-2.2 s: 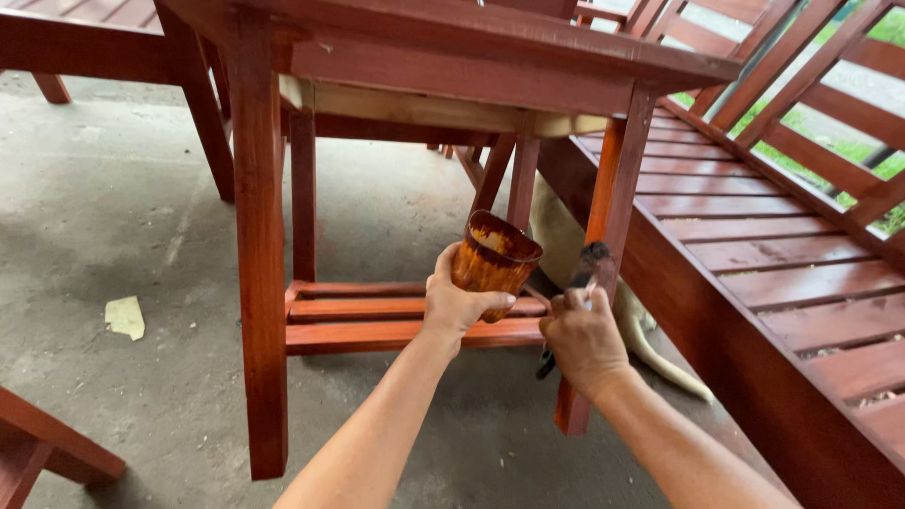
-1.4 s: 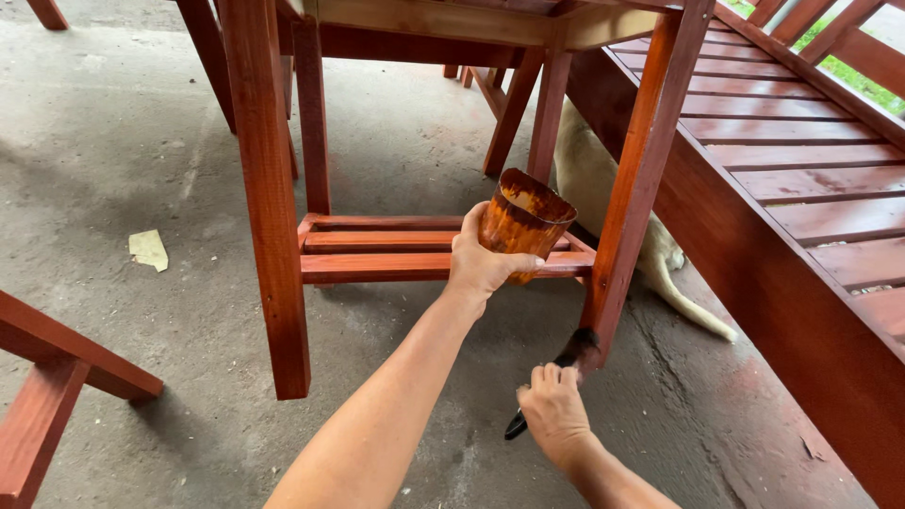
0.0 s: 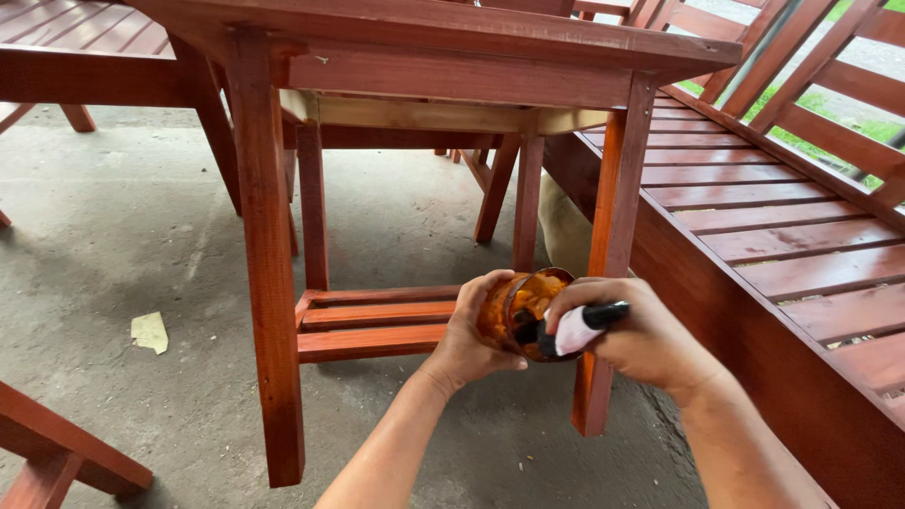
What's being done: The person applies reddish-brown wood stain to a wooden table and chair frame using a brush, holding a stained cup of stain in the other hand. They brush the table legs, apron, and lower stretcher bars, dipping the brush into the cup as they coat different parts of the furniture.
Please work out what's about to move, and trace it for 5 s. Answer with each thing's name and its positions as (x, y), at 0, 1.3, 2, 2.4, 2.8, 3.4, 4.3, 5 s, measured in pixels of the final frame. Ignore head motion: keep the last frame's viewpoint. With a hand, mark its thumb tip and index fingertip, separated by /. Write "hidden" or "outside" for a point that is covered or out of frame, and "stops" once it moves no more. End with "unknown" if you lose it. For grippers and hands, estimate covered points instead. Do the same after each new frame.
amber-stained plastic cup: (518, 312) (537, 290) (545, 287) (552, 289) (545, 285) (564, 289) (561, 295) (556, 288)
paintbrush with cloth-wrapped black handle: (568, 331) (686, 280) (653, 380) (656, 440) (658, 391) (648, 437) (665, 466) (661, 403)
left hand: (526, 370)/(510, 274) (542, 339)/(509, 269) (554, 337)/(517, 267) (562, 336)/(524, 269) (552, 338)/(516, 268) (568, 344)/(532, 268) (566, 348)/(533, 274) (561, 343)/(526, 268)
right hand: (567, 342)/(557, 327) (701, 287)/(713, 282) (657, 384)/(678, 383) (660, 442)/(689, 448) (655, 381)/(674, 382) (654, 443)/(679, 446) (661, 460)/(688, 466) (669, 408)/(694, 409)

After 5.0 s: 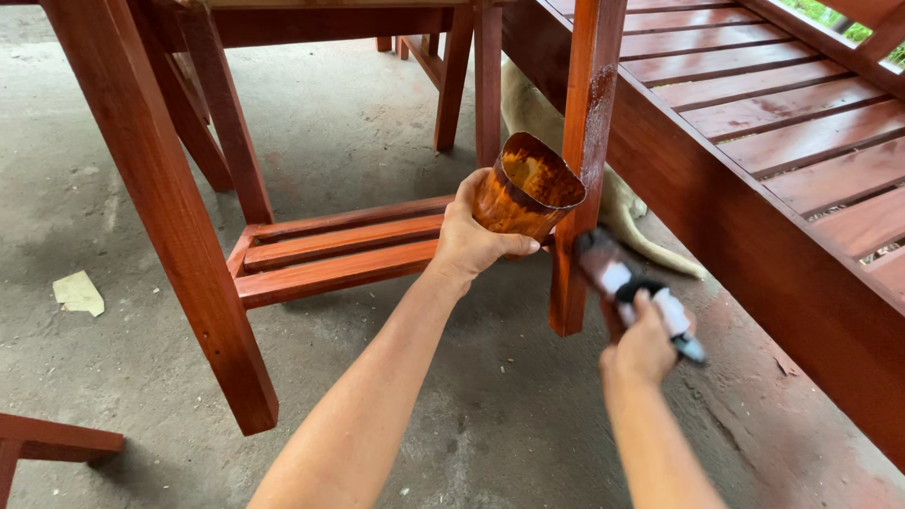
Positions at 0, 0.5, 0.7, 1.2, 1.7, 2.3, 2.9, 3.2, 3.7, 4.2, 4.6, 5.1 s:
amber-stained plastic cup: (527, 191) (543, 197) (543, 196) (534, 192) (526, 186) (477, 158) (462, 117) (462, 105) (479, 109) (472, 106) (422, 112) (338, 177)
paintbrush with cloth-wrapped black handle: (636, 294) (616, 388) (619, 396) (645, 361) (625, 307) (644, 148) (665, 16) (660, 14) (622, 13) (629, 2) outside outside
left hand: (537, 249)/(493, 172) (551, 253)/(509, 179) (551, 251)/(510, 176) (543, 250)/(501, 175) (537, 242)/(493, 166) (494, 213)/(441, 137) (486, 176)/(416, 97) (487, 168)/(415, 85) (500, 168)/(430, 88) (495, 164)/(423, 85) (454, 173)/(375, 98) (381, 207)/(303, 148)
right hand: (645, 298)/(668, 296) (617, 385)/(642, 395) (622, 389)/(645, 396) (641, 350)/(674, 360) (624, 295)/(647, 296) (637, 134)/(660, 128) outside (644, 27)/(670, 15) (603, 30)/(611, 14) (604, 31)/(616, 11) (540, 8)/outside (278, 18)/outside

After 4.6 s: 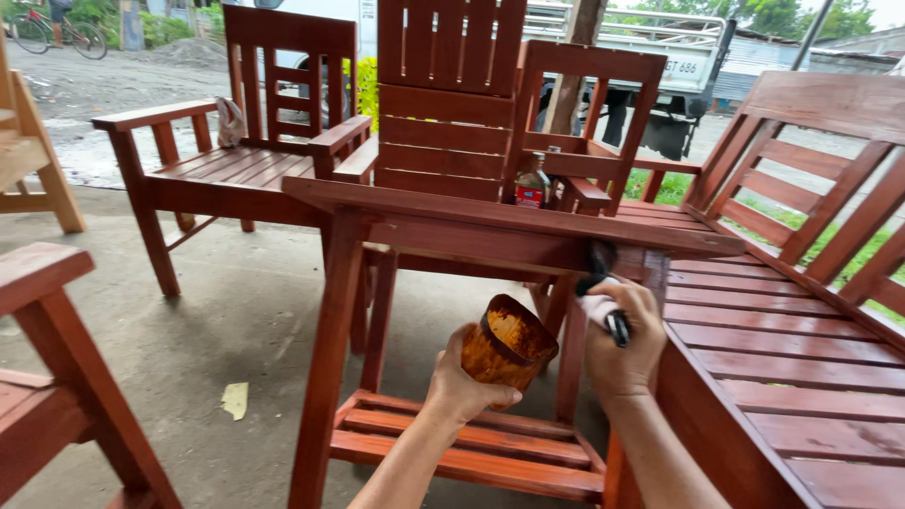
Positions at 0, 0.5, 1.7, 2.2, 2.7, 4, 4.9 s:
amber-stained plastic cup: (506, 345) (432, 373) (487, 364) (468, 362) (420, 374) (431, 382) (479, 375)
paintbrush with cloth-wrapped black handle: (601, 296) (430, 263) (664, 303) (611, 289) (422, 267) (386, 263) (666, 298)
left hand: (519, 399)/(476, 326) (453, 408)/(417, 345) (495, 416)/(459, 344) (476, 417)/(440, 345) (441, 414)/(401, 348) (454, 409)/(433, 351) (488, 427)/(452, 351)
right hand: (601, 303)/(600, 291) (427, 278)/(422, 265) (657, 304)/(662, 307) (607, 281)/(611, 285) (415, 270)/(416, 265) (388, 284)/(376, 274) (661, 305)/(656, 301)

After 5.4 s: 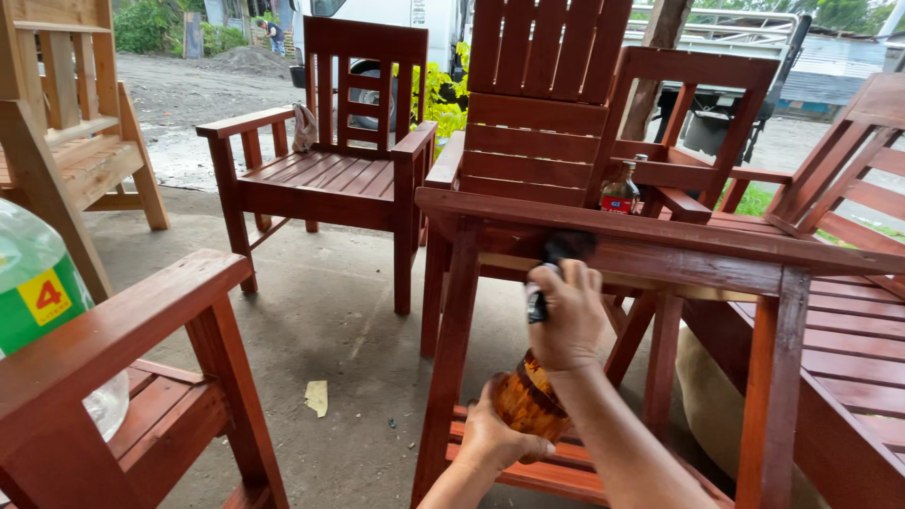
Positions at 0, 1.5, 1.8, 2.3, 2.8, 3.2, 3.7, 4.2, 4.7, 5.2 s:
amber-stained plastic cup: (532, 400) (524, 343) (519, 336) (512, 343) (539, 372) (544, 394) (535, 388) (515, 342) (481, 323) (434, 313)
paintbrush with cloth-wrapped black handle: (549, 276) (684, 299) (780, 315) (750, 313) (733, 299) (629, 392) (576, 426) (632, 298) (559, 255) (498, 277)
left hand: (553, 446)/(506, 376) (547, 394)/(484, 325) (545, 387)/(484, 322) (542, 384)/(477, 325) (556, 430)/(498, 338) (550, 445)/(522, 354) (552, 447)/(515, 349) (533, 390)/(479, 317) (501, 372)/(447, 303) (465, 356)/(404, 301)
right hand: (536, 288)/(531, 283) (682, 297)/(689, 297) (776, 312)/(785, 323) (741, 308)/(758, 313) (711, 303)/(723, 290) (630, 414)/(619, 402) (575, 439)/(563, 431) (620, 308)/(634, 292) (549, 261)/(549, 255) (506, 290)/(494, 282)

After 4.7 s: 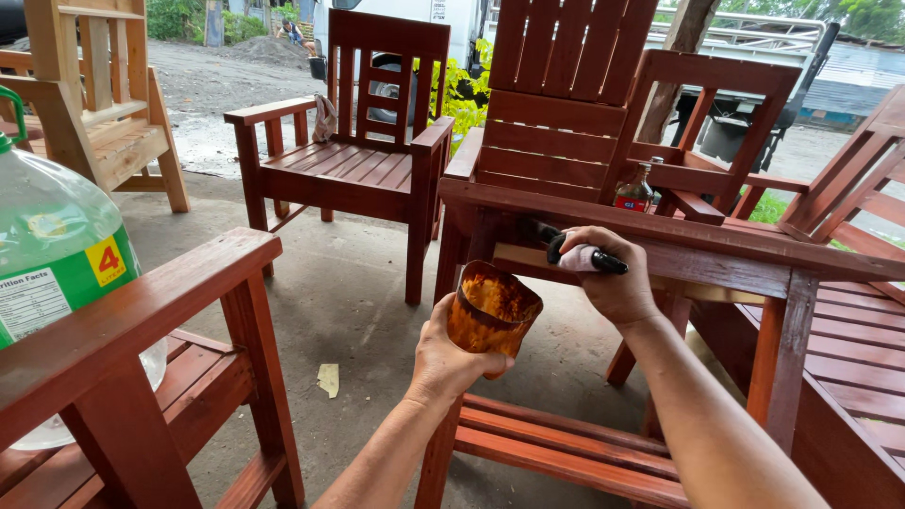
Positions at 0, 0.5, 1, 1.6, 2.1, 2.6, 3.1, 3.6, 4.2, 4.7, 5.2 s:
amber-stained plastic cup: (492, 312) (448, 301) (483, 307) (489, 305) (435, 306) (421, 310) (454, 307) (504, 308) (501, 306) (449, 298) (416, 293)
paintbrush with cloth-wrapped black handle: (571, 250) (511, 269) (665, 302) (827, 330) (587, 273) (513, 291) (635, 302) (807, 334) (838, 286) (570, 242) (509, 224)
left hand: (509, 360)/(460, 293) (475, 343)/(419, 289) (512, 351)/(455, 289) (517, 350)/(461, 287) (462, 349)/(400, 292) (451, 349)/(387, 296) (483, 349)/(420, 291) (528, 354)/(468, 290) (528, 351)/(467, 288) (478, 341)/(416, 282) (443, 335)/(381, 278)
right hand: (561, 256)/(561, 249) (518, 281)/(507, 274) (649, 306)/(656, 300) (828, 317)/(866, 330) (573, 266)/(584, 266) (501, 298)/(508, 292) (623, 305)/(636, 303) (797, 329)/(818, 336) (836, 289)/(828, 288) (567, 249)/(564, 243) (503, 223)/(508, 217)

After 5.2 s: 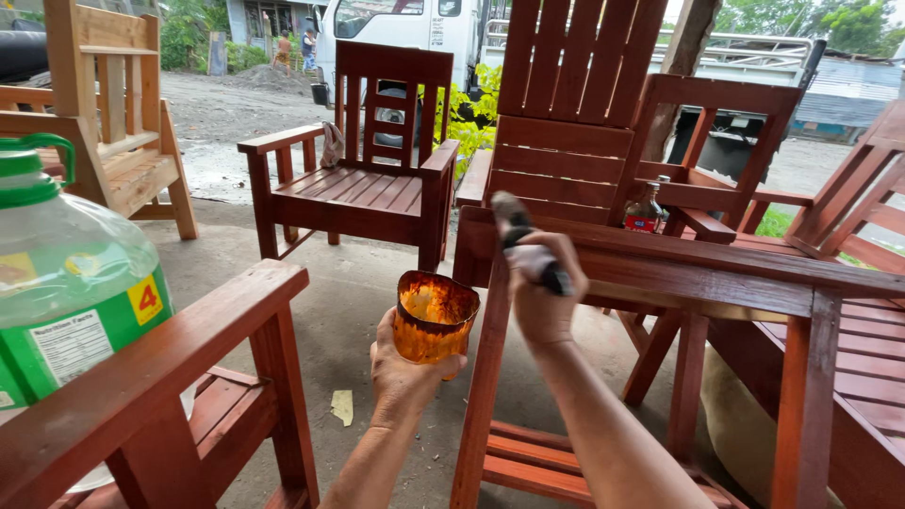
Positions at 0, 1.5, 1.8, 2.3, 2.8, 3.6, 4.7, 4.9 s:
amber-stained plastic cup: (434, 318) (513, 320) (545, 326) (571, 331) (574, 335) (482, 318) (532, 327) (554, 336)
paintbrush with cloth-wrapped black handle: (527, 247) (660, 263) (801, 298) outside outside (636, 183) (680, 264) (777, 285)
left hand: (463, 359)/(399, 303) (542, 364)/(474, 303) (574, 372)/(505, 309) (599, 381)/(530, 313) (601, 384)/(532, 318) (507, 362)/(445, 302) (557, 376)/(493, 311) (583, 387)/(516, 319)
right hand: (521, 247)/(526, 241) (654, 263)/(675, 260) (792, 295)/(835, 293) outside outside (630, 176)/(626, 180) (673, 261)/(696, 263) (766, 281)/(796, 286)

